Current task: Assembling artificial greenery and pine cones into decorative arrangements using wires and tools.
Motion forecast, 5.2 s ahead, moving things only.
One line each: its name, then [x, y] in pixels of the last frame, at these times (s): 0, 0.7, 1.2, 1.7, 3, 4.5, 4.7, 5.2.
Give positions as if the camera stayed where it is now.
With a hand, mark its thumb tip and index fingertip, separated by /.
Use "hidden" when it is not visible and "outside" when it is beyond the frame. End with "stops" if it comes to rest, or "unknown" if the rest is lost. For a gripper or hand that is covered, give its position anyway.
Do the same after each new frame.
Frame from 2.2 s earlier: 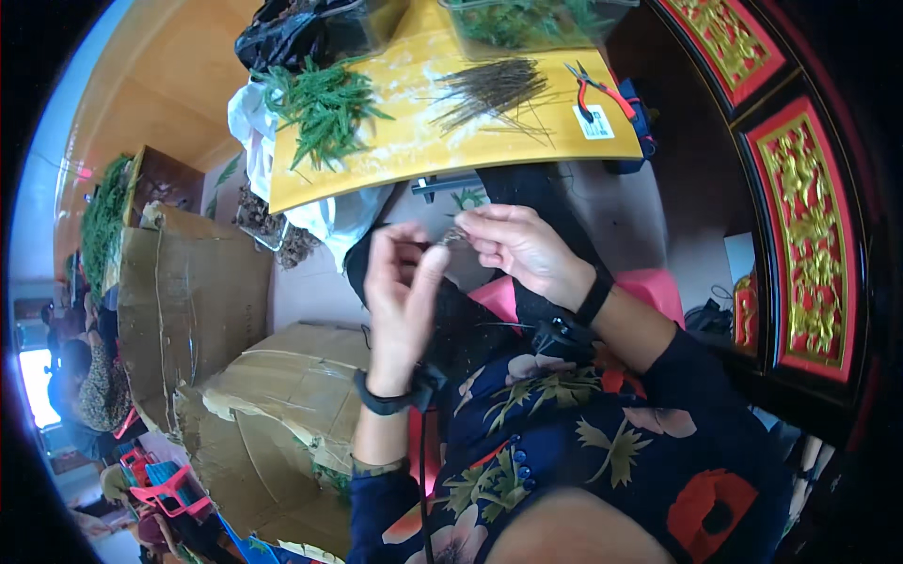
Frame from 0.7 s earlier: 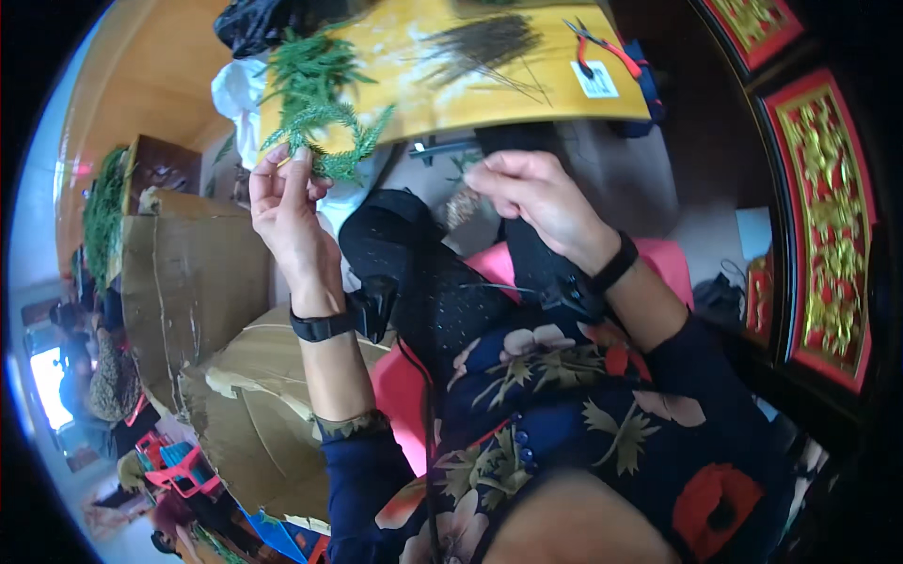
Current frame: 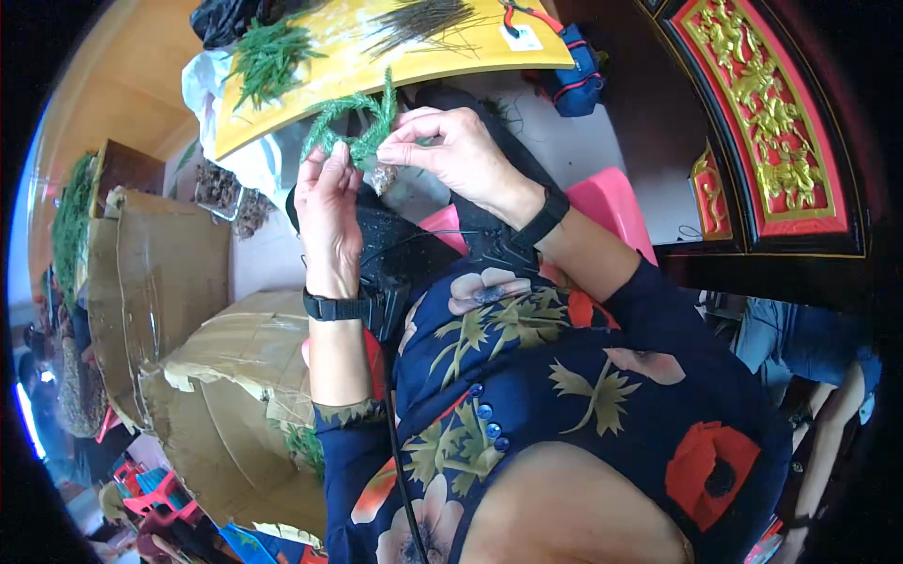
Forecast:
small wired pine cone: [384, 178] [392, 170] [412, 130] [409, 130] [397, 165] hidden hidden hidden
green artificial fir sprig: [353, 124] [353, 133] [395, 134] [383, 134] [366, 138] [381, 142] [387, 138] [389, 138]
left hand: [335, 147]/[328, 140] [345, 149]/[315, 128] [379, 152]/[359, 130] [362, 149]/[356, 132] [346, 150]/[337, 134] [347, 152]/[361, 139] [362, 150]/[372, 139] [390, 149]/[389, 142]
right hand: [390, 160]/[387, 149] [396, 143]/[395, 132] [421, 111]/[416, 110] [430, 114]/[419, 112] [407, 144]/[406, 141] [396, 160]/[393, 147] [404, 153]/[400, 143] [409, 156]/[422, 131]

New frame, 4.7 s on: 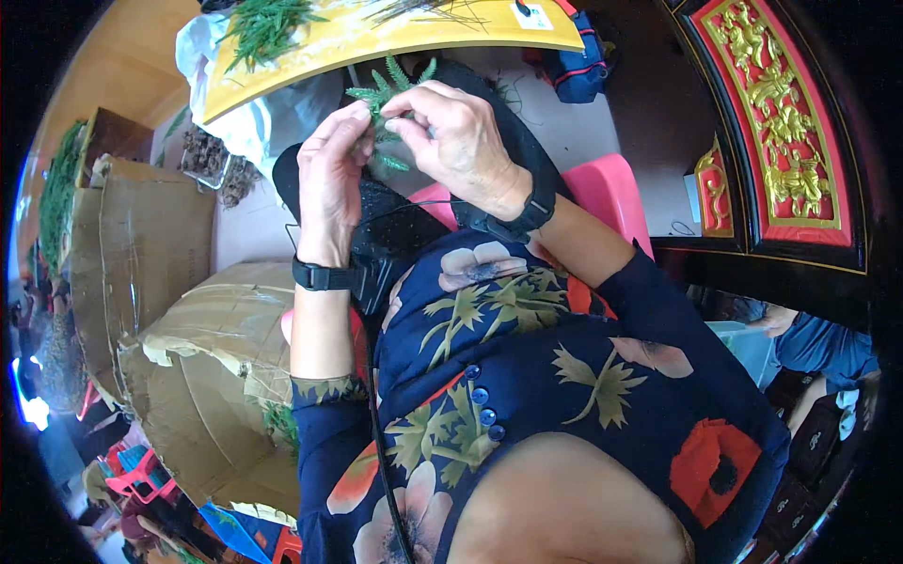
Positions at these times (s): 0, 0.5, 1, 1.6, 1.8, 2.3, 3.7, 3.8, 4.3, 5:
small wired pine cone: hidden hidden [395, 136] [390, 131] [394, 132] [380, 146] [378, 151] [386, 149] [365, 159] [376, 146]
green artificial fir sprig: [385, 104] [388, 103] [374, 118] [387, 108] [387, 111] [405, 142] [394, 134] [402, 124] [395, 145] [394, 125]
left hand: [358, 116]/[368, 105] [388, 116]/[386, 109] [380, 121]/[373, 114] [378, 114]/[375, 108] [373, 113]/[380, 109] [369, 117]/[381, 116] [376, 120]/[385, 120] [386, 118]/[391, 117] [366, 116]/[377, 114] [373, 109]/[376, 99]
right hand: [402, 121]/[400, 109] [408, 123]/[424, 97] [398, 106]/[390, 82] [398, 92]/[394, 102] [400, 103]/[399, 100] [387, 95]/[378, 90] [382, 110]/[377, 86] [391, 104]/[399, 85] [394, 112]/[363, 95] [388, 92]/[375, 76]

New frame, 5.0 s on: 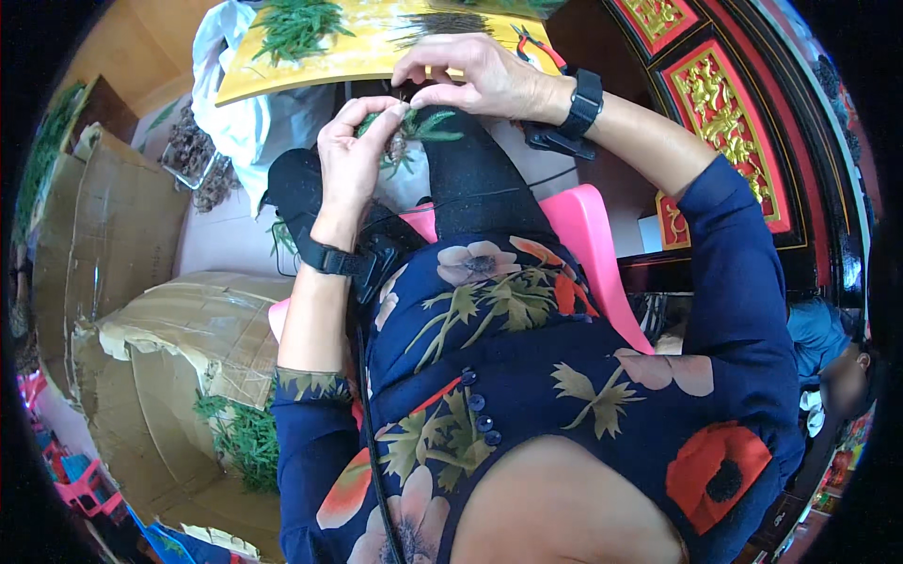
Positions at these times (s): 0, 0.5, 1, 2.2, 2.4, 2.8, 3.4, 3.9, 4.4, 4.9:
green artificial fir sprig: [415, 130] [416, 130] [421, 136] [411, 126] [411, 131] [413, 134] [413, 135] [406, 129] [404, 125] [391, 125]
red-handled needle-nose pliers: [529, 44] [529, 44] [529, 44] [533, 40] [482, 55] [439, 92] [439, 90] [436, 93] [434, 91] [424, 107]
left hand: [398, 112]/[401, 105] [402, 115]/[407, 111] [411, 120]/[410, 117] [386, 109]/[388, 101] [379, 110]/[386, 102] [381, 110]/[389, 103] [387, 113]/[392, 107] [387, 110]/[389, 103] [386, 115]/[388, 107] [371, 112]/[373, 104]
right hand: [418, 98]/[409, 83] [418, 102]/[413, 89] [419, 118]/[441, 118] [531, 48]/[546, 46] [488, 71]/[479, 54] [458, 107]/[437, 87] [455, 101]/[443, 88] [450, 106]/[451, 102] [449, 108]/[453, 105] [444, 123]/[448, 115]

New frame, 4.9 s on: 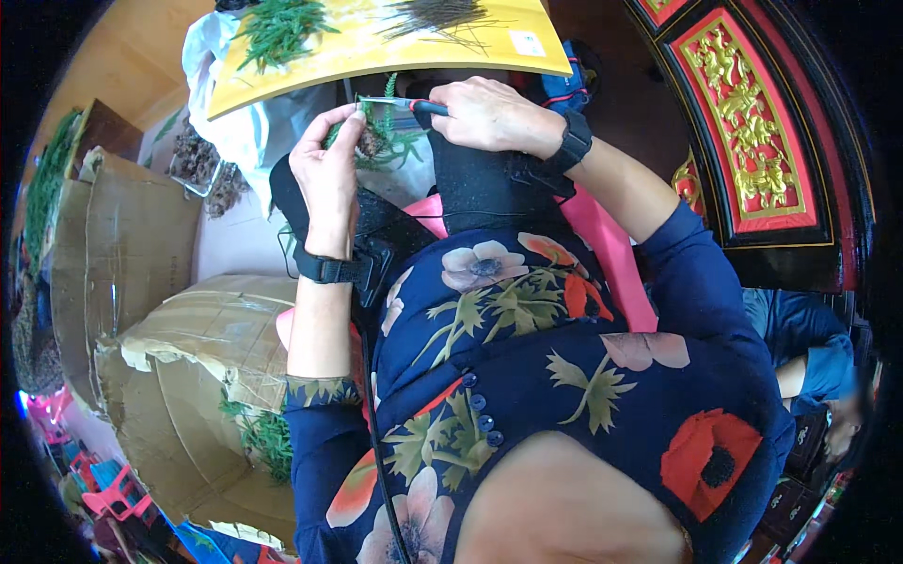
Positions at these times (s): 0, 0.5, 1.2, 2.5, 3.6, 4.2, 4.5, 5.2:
green artificial fir sprig: [381, 127] [379, 125] [376, 124] [373, 124] [378, 127] [392, 152] [392, 153] [382, 143]
red-handled needle-nose pliers: [412, 106] [409, 103] [404, 105] [401, 86] [404, 99] [414, 94] [413, 97] [404, 92]
right hand: [438, 118]/[443, 108] [433, 118]/[441, 112] [430, 119]/[437, 113] [427, 104]/[431, 98] [432, 121]/[446, 113] [449, 100]/[431, 85] [444, 105]/[430, 90] [427, 105]/[429, 95]

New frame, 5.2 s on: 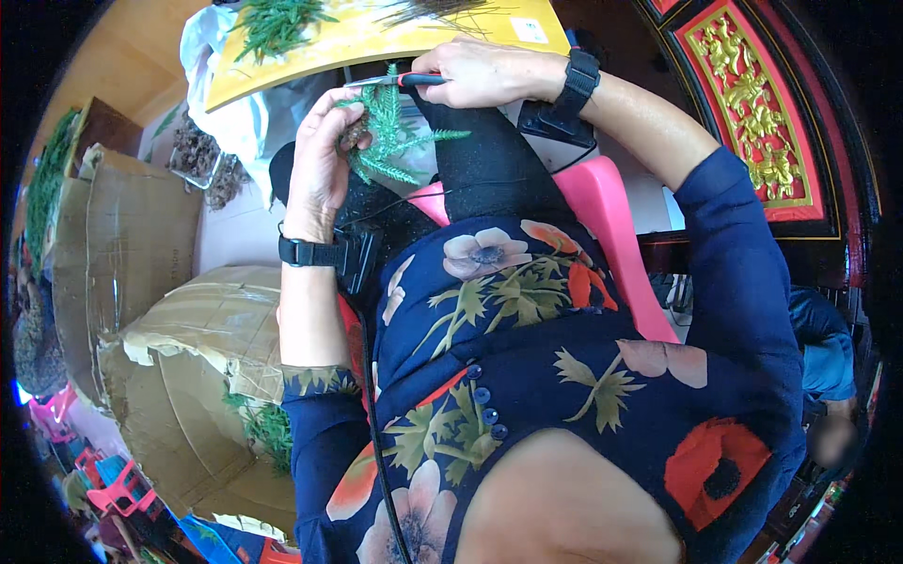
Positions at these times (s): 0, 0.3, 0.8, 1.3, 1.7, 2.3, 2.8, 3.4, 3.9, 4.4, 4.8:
green artificial fir sprig: [382, 131] [367, 117] [360, 113] [372, 115] [352, 116] [339, 111] [356, 103] hidden hidden hidden hidden
red-handled needle-nose pliers: [404, 79] [403, 80] [396, 84] [397, 85] [389, 98] [374, 102] [385, 86] outside [530, 4] stops
left hand: [359, 108]/[363, 97] [360, 100]/[349, 89] [367, 104]/[347, 90] [342, 97]/[346, 90] [349, 106]/[347, 103] [339, 112]/[329, 109] [367, 111]/[339, 91] [361, 110]/[318, 97] [362, 113]/[321, 99] [364, 116]/[326, 101] [368, 117]/[331, 101]
right hand: [428, 93]/[430, 83] [426, 98]/[437, 90] [425, 101]/[432, 91] [428, 100]/[433, 90] [416, 117]/[430, 103] [400, 121]/[423, 113] [421, 103]/[433, 98] outside [516, 13]/[544, 11] [435, 30]/[442, 26] [442, 33]/[449, 32]

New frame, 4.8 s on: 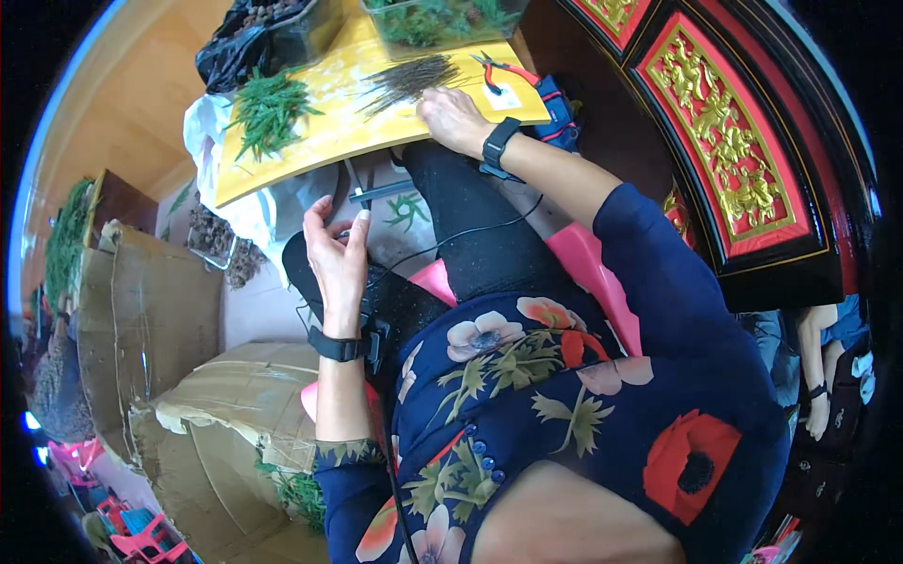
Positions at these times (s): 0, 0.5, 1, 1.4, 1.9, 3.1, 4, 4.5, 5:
thin brown wire: hidden [415, 91] [396, 171] [406, 184] hidden hidden hidden hidden hidden
handful of small brown pine cones: hidden hidden hidden hidden hidden [244, 46] outside [312, 72] [324, 89]
left hand: [364, 215]/[330, 200] [363, 219]/[330, 202] [349, 180]/[325, 162] [292, 109]/[283, 88] [240, 63]/[233, 56] [259, 39]/[252, 32] outside [323, 81]/[327, 64] [289, 23]/[288, 26]
right hand: [421, 115]/[428, 112] [420, 93]/[423, 90] [402, 177]/[417, 174] [416, 184]/[419, 181] [417, 187]/[416, 172] [433, 210]/[420, 192] [423, 185]/[419, 172] [417, 177]/[416, 164] [421, 176]/[423, 163]

